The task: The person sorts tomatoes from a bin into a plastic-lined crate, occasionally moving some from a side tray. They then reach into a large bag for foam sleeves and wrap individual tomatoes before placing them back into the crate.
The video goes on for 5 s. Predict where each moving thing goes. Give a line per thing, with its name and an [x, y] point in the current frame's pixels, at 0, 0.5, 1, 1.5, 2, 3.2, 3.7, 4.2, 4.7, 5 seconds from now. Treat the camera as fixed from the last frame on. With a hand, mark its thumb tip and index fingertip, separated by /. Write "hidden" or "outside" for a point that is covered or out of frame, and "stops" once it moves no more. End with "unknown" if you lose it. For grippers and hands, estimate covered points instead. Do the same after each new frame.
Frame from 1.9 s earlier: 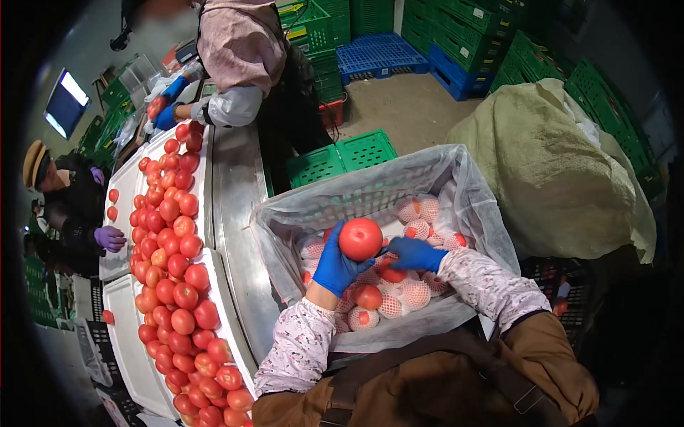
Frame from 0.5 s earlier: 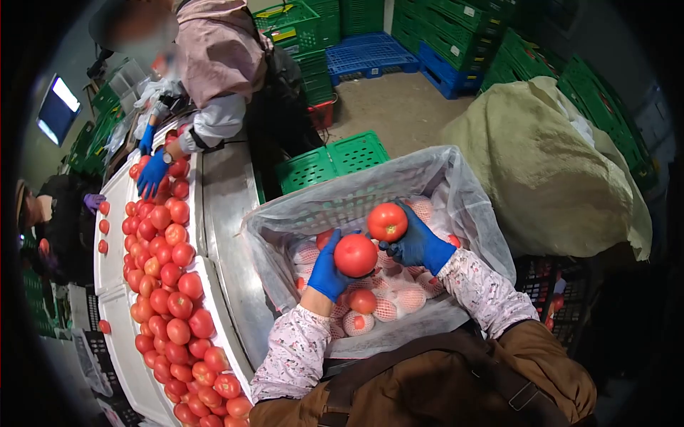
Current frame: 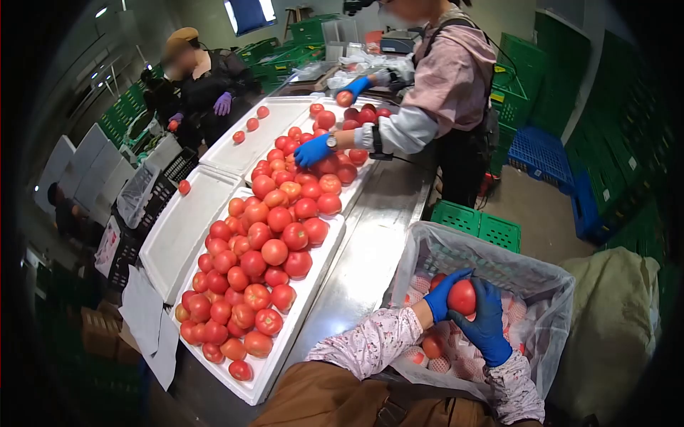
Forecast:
red tomato: [439, 284] [330, 185] hidden hidden hidden hidden hidden hidden hidden hidden
red tomato: [462, 297] [318, 173] [339, 160] hidden hidden hidden hidden hidden hidden hidden
red tomato: hidden [441, 286] [441, 286] [447, 281] [482, 300] [446, 291] [449, 288] [458, 298] [437, 272] [439, 275]
red tomato: hidden [441, 306] [441, 306] [441, 306] hidden [491, 291] [560, 365] hidden hidden hidden
red tomato: hidden [462, 303] [462, 303] [462, 303] [462, 303] [462, 303] [462, 303] [462, 303] [447, 306] [454, 303]
left hand: [467, 278]/[476, 279] [322, 174]/[326, 171] [319, 156]/[320, 154] [439, 278]/[445, 273] [487, 294]/[487, 281] [459, 295]/[458, 276] [457, 296]/[458, 277] [463, 314]/[467, 292] [453, 287]/[452, 272] [449, 274]/[448, 264]
right hand: [450, 317]/[470, 282] [493, 315]/[501, 294] [475, 302]/[478, 288] [445, 286]/[450, 279] [498, 287]/[472, 304] [471, 308]/[485, 280] [572, 357]/[550, 346] outside [450, 310]/[456, 293] [429, 304]/[437, 295]

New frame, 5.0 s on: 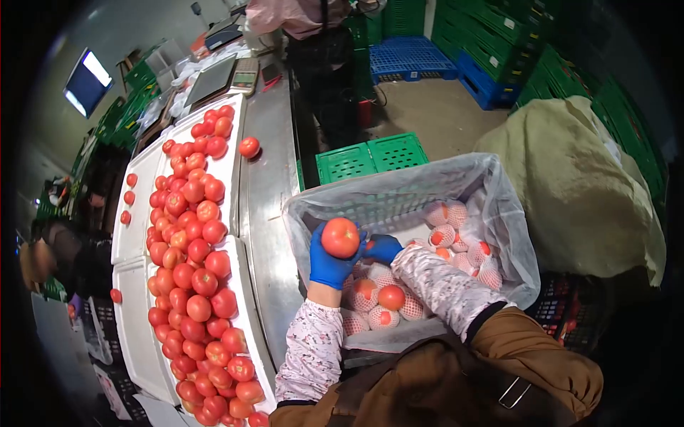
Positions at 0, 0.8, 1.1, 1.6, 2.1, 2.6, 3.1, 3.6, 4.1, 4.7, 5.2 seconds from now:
red tomato: [340, 238] [353, 234] [353, 236] [352, 233] [351, 242] [146, 275] hidden hidden hidden hidden hidden
red tomato: [380, 249] [393, 229] [390, 230] [393, 227] [370, 242] [177, 278] hidden hidden hidden hidden hidden
orange-red tomato: [391, 298] [391, 298] [391, 298] [391, 298] [391, 298] [391, 298] [391, 298] [390, 287] [388, 275] [329, 246] [343, 241]
left hand: [347, 233]/[343, 221] [334, 222]/[352, 218] [335, 224]/[352, 218] [334, 221]/[351, 216] [350, 224]/[362, 219] [165, 264]/[165, 261] [141, 236]/[145, 224] [141, 218]/[148, 208] [339, 250]/[345, 235] [338, 245]/[330, 231] [318, 234]/[333, 226]
right hand: [363, 259]/[367, 245] [397, 225]/[382, 219] [404, 210]/[382, 222] [412, 208]/[384, 222] [369, 262]/[371, 222] [303, 291]/[280, 269] [358, 267]/[345, 252] [373, 309]/[366, 287] [398, 285]/[380, 265] [379, 304]/[366, 296] [332, 284]/[322, 268]

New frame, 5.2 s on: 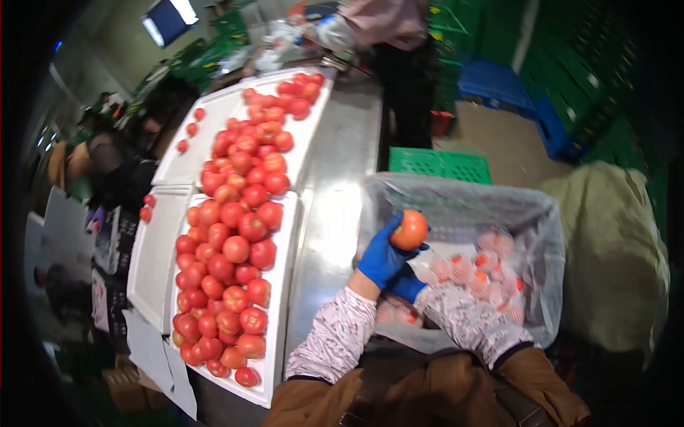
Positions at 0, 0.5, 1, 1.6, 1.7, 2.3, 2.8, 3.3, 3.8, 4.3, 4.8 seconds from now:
orange-red tomato: [408, 230] [213, 157] hidden hidden hidden hidden hidden hidden hidden hidden hidden
bunch of white foam net sleeves: hidden hidden hidden [411, 219] [407, 219] [434, 228] [412, 226] [446, 242] [433, 229] [438, 228] [433, 224]
left hand: [392, 215]/[406, 212] [222, 156]/[203, 148] [337, 176]/[336, 160] [418, 213]/[416, 200] [409, 205]/[407, 192] [435, 212]/[433, 192] [421, 210]/[414, 195] [452, 241]/[449, 217] [439, 227]/[436, 208] [442, 223]/[440, 209] [431, 215]/[428, 204]
right hand: [379, 268]/[375, 250] [437, 260]/[441, 241] [444, 249]/[449, 228] [429, 256]/[426, 244] [421, 280]/[419, 261] [451, 230]/[448, 223] [440, 275]/[433, 262] [466, 218]/[457, 220] [487, 247]/[488, 250] [465, 240]/[460, 236] [447, 261]/[461, 261]

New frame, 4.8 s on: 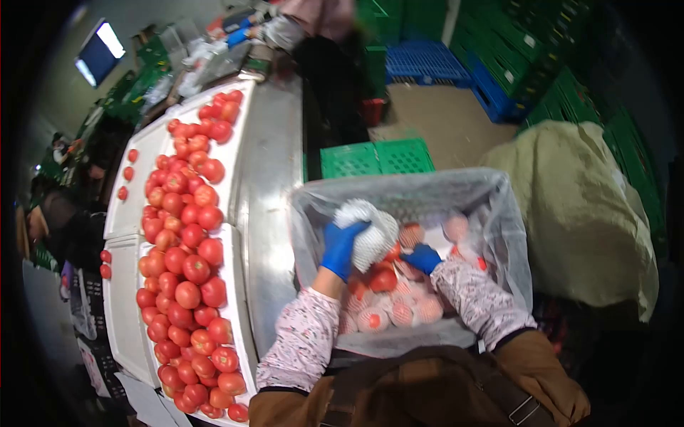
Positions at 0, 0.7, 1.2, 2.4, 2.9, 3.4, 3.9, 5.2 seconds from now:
bunch of white foam net sleeves: [369, 231] [373, 235] [396, 257] [374, 234] [373, 231] [393, 234] [379, 231] [370, 230]
left hand: [365, 223]/[360, 211] [372, 229]/[367, 217] [402, 259]/[399, 229] [369, 232]/[373, 224] [370, 230]/[368, 219] [380, 236]/[383, 222] [375, 227]/[374, 217] [370, 225]/[369, 217]
right hand: [399, 258]/[415, 253] [424, 245]/[419, 243] [408, 227]/[399, 217] [448, 217]/[453, 213] [441, 223]/[445, 218] [407, 224]/[400, 216] [402, 234]/[407, 227] [411, 258]/[409, 252]

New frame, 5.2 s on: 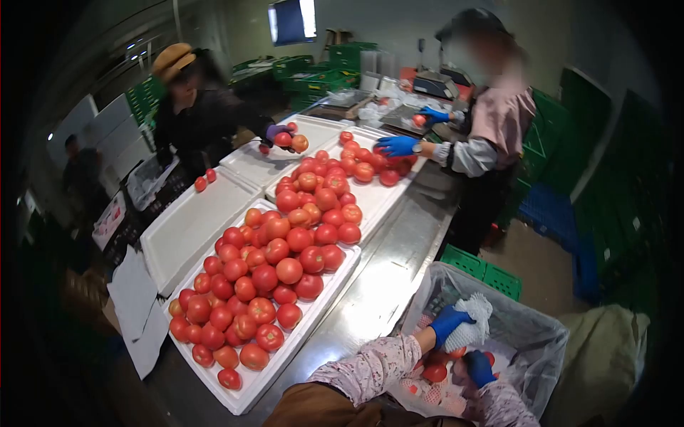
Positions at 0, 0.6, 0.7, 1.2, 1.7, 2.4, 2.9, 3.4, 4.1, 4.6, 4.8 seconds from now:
bunch of white foam net sleeves: [469, 321] [464, 308] [463, 309] [461, 311] [481, 330] [467, 312] [463, 309] [462, 310] [478, 331] hidden hidden
left hand: [474, 317]/[473, 312] [459, 297]/[468, 295] [459, 299]/[467, 295] [460, 305]/[466, 298] [479, 315]/[486, 317] [461, 302]/[468, 298] [457, 301]/[463, 296] [459, 303]/[466, 297] [471, 317]/[478, 314] [591, 392]/[606, 364] [610, 398]/[621, 385]
right hand: [466, 362]/[467, 357] [484, 352]/[487, 349] [472, 379]/[478, 375] [472, 386]/[472, 377] [508, 325]/[509, 318] [492, 367]/[490, 363] [463, 395]/[463, 387] [452, 401]/[452, 389] [492, 336]/[505, 312] unknown

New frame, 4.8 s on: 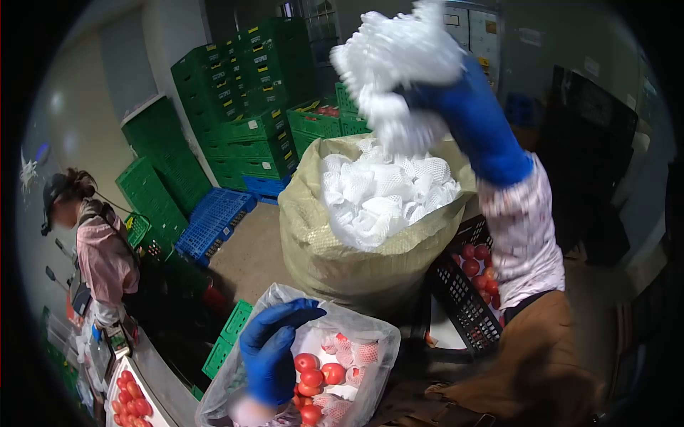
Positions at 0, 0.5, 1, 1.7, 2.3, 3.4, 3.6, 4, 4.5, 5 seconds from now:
bunch of white foam net sleeves: [398, 75] [382, 166] hidden hidden hidden hidden hidden hidden hidden hidden
red tomato: [312, 378] [312, 378] [312, 378] [282, 383] [237, 405] [259, 409] [260, 410] [276, 415] stops
large orange-red tomato: [289, 398] [289, 398] [289, 398] [289, 398] [288, 400] [273, 381] [274, 382] [281, 388] [268, 388] [261, 385]
left hand: [288, 338]/[286, 301] [241, 358]/[243, 348] [232, 404]/[233, 397] [236, 399]/[234, 390] [218, 401]/[227, 393] [240, 396]/[246, 390] [242, 394]/[248, 387] [257, 395]/[271, 387] [246, 393]/[278, 390] [239, 396]/[271, 385]
right hand: [384, 111]/[372, 59] [384, 138]/[383, 127] [302, 375]/[283, 378] [293, 390]/[267, 382] [289, 408]/[268, 397] [253, 367]/[253, 384] [253, 368]/[253, 385] [249, 376]/[270, 392] [256, 385]/[250, 376] [261, 400]/[239, 362]

